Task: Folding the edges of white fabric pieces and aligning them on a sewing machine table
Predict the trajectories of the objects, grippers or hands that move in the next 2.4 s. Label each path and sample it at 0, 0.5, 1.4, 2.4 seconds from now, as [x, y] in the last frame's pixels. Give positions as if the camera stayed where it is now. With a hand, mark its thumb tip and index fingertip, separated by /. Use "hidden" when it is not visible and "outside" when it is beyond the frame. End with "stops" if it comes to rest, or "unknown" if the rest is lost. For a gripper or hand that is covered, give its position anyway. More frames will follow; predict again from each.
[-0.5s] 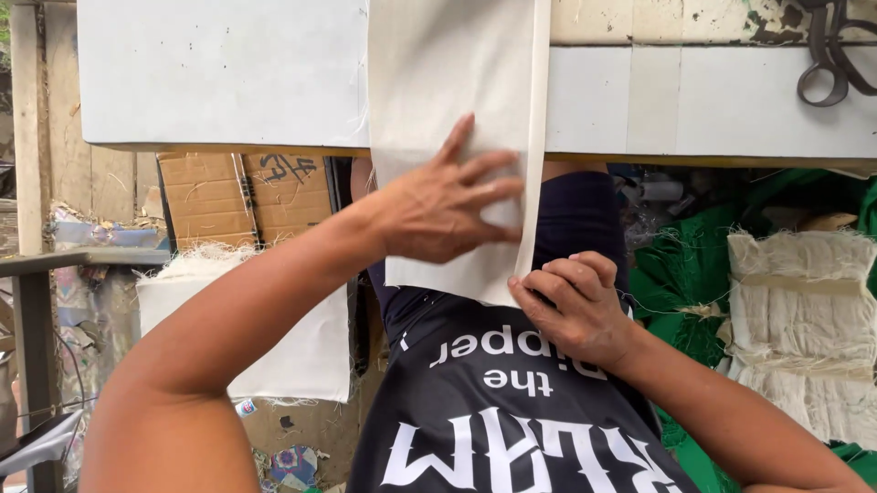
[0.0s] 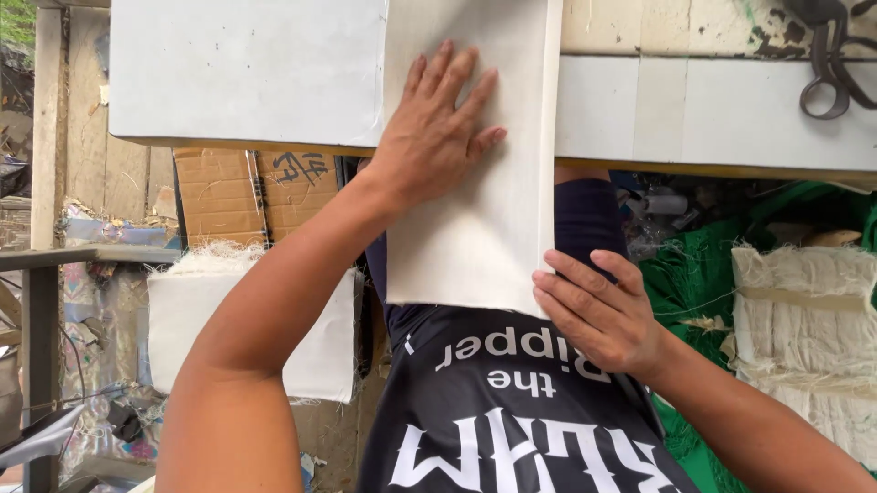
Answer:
white fabric piece with folded edge: [473, 137] [476, 141] [474, 64] outside
left hand: [504, 134]/[500, 73] [521, 142]/[544, 110] [498, 104]/[541, 80] outside
right hand: [549, 301]/[534, 295] [551, 297]/[539, 287] [543, 233]/[533, 226] [536, 29]/[534, 24]

